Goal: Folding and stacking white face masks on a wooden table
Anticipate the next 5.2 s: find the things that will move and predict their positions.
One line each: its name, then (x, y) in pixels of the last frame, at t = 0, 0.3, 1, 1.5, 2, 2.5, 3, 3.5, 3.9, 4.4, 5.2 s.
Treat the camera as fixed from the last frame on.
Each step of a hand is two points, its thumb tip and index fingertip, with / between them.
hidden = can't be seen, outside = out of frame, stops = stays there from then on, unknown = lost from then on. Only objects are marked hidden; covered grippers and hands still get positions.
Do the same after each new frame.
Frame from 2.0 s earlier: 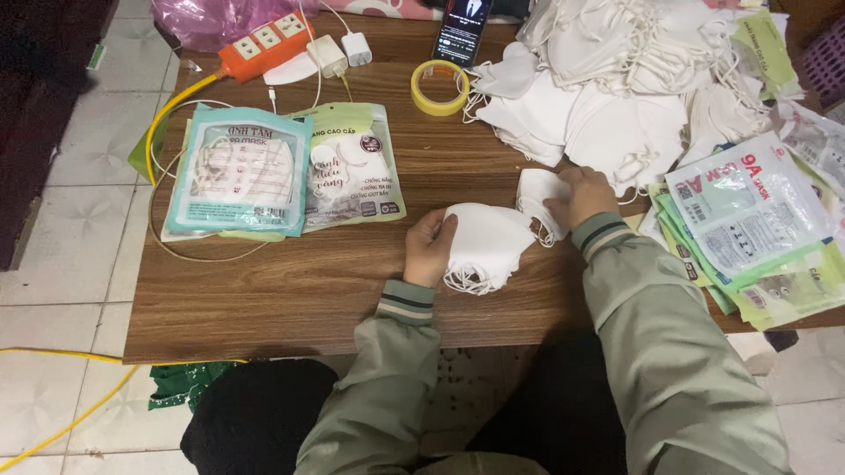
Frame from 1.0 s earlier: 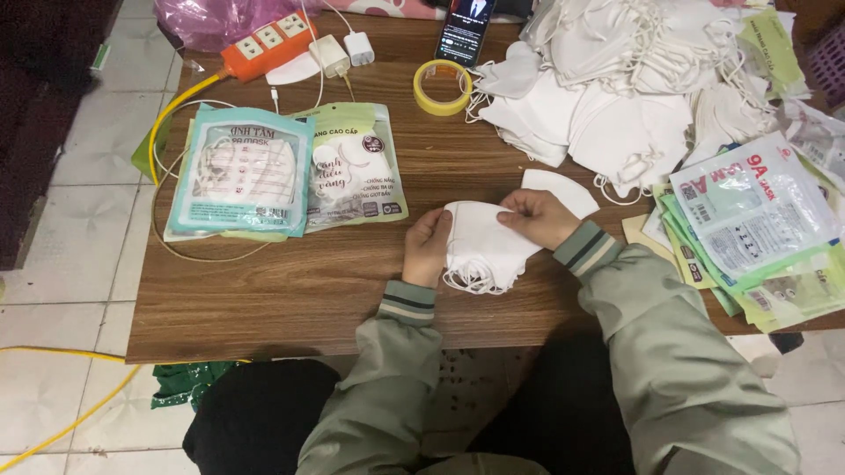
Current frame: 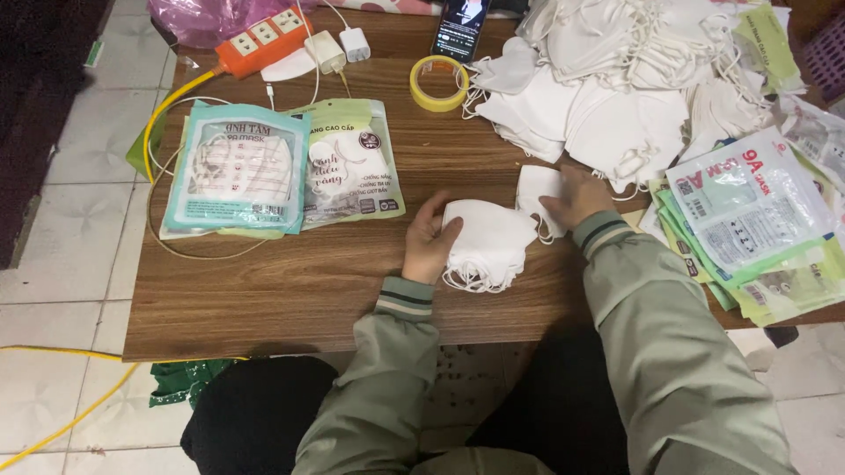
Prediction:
stack of white face masks: (486, 252) (486, 253) (487, 252) (486, 255) (483, 254) (483, 254) (485, 259) (486, 259) (491, 258) (499, 261) (550, 186)
white face mask: (543, 193) (544, 192) (559, 157) (493, 234) (488, 222) (485, 227) hidden hidden hidden hidden hidden
white face mask: hidden hidden (555, 198) (555, 198) (543, 195) (558, 163) (490, 225) (488, 231) (471, 216) (451, 210) (467, 224)
left hand: (460, 220)/(448, 192) (462, 227)/(465, 212) (464, 226)/(466, 213) (462, 219)/(461, 218) (442, 212)/(446, 208) (431, 208)/(433, 204) (434, 209)/(447, 206) (441, 210)/(451, 206) (416, 205)/(421, 204) (403, 205)/(405, 203) (420, 208)/(425, 208)
right hand: (539, 199)/(563, 168) (538, 201)/(563, 166) (578, 149)/(581, 144) (503, 211)/(500, 206) (544, 206)/(563, 166) (585, 152)/(587, 146) (500, 203)/(502, 192) (490, 212)/(492, 204) (514, 194)/(511, 184) (487, 253)/(493, 217) (565, 174)/(565, 146)

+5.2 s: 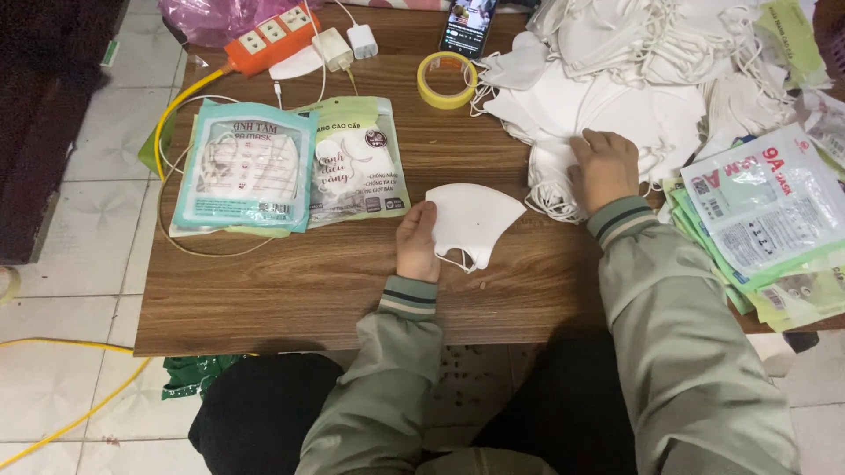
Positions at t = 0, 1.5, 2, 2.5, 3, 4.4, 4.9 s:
stack of white face masks: (557, 181) (575, 183) stops
white face mask: hidden (565, 167) (565, 167) (565, 167) (562, 170) (493, 221) (482, 224)
left hand: (426, 204)/(430, 203) (456, 212)/(459, 204) (452, 211)/(454, 204) (451, 209)/(453, 202) (454, 212)/(456, 204) (443, 204)/(449, 200) (455, 210)/(456, 203)
right hand: (573, 169)/(573, 140) (503, 187)/(501, 178) (551, 178)/(589, 140) (550, 179)/(586, 136) (555, 184)/(582, 146) (495, 223)/(500, 203) (486, 202)/(497, 186)

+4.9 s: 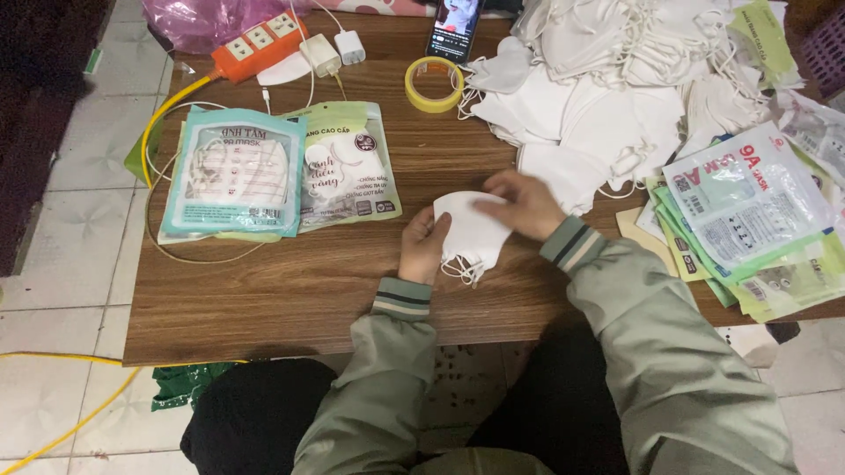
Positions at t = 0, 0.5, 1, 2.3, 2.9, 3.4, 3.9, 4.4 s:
white face mask: (562, 172) (549, 172) (533, 165) (479, 230) (466, 232) hidden hidden hidden
white face mask: hidden hidden hidden (549, 174) (517, 187) (479, 236) stops
right hand: (477, 206)/(487, 189) (545, 186)/(579, 143) (559, 148)/(563, 140) (546, 186)/(580, 150) (530, 176)/(537, 166) (536, 172)/(534, 162) (555, 186)/(589, 140) (570, 147)/(575, 145)

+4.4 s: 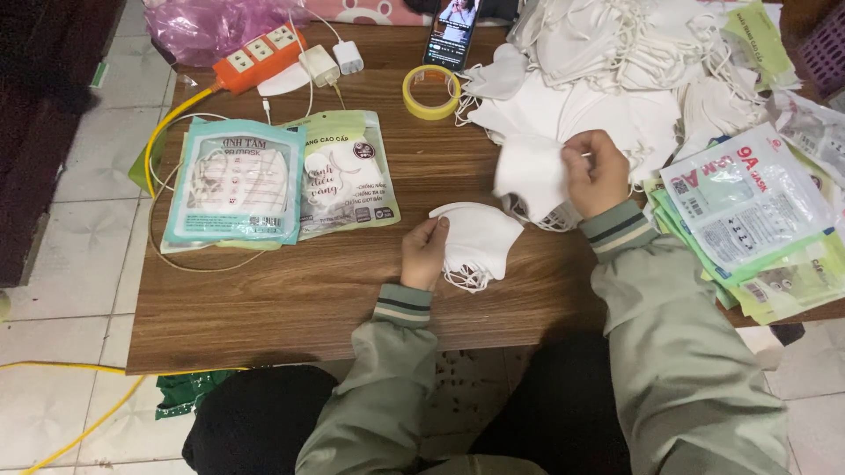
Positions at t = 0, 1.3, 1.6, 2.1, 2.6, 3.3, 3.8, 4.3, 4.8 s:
white face mask: (533, 175) (478, 240) (477, 239) hidden hidden hidden hidden hidden hidden
white face mask: hidden (546, 180) (544, 179) (503, 222) (480, 242) (476, 240) (479, 239) hidden hidden
white face mask: hidden hidden hidden hidden (556, 177) (542, 180) (530, 170) (476, 242) (480, 243)
right hand: (564, 149)/(568, 147) (547, 189)/(579, 152) (554, 187)/(575, 150) (518, 196)/(520, 185) (488, 215)/(487, 211) (542, 191)/(571, 165) (554, 154)/(567, 145) (486, 220)/(491, 213) (545, 191)/(568, 153)

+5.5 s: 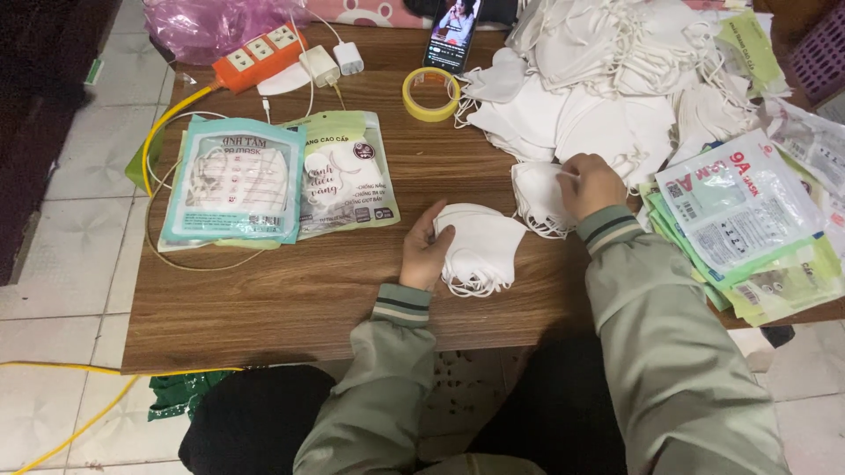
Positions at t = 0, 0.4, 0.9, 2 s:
white face mask: (543, 190) (501, 211) (481, 239) (484, 240)
white face mask: hidden hidden (535, 185) (544, 169)
left hand: (451, 226)/(446, 200) (450, 218)/(453, 214) (453, 226)/(453, 214) (459, 235)/(461, 223)
right hand: (562, 176)/(567, 171) (524, 181)/(528, 173) (539, 184)/(547, 170) (568, 153)/(573, 147)

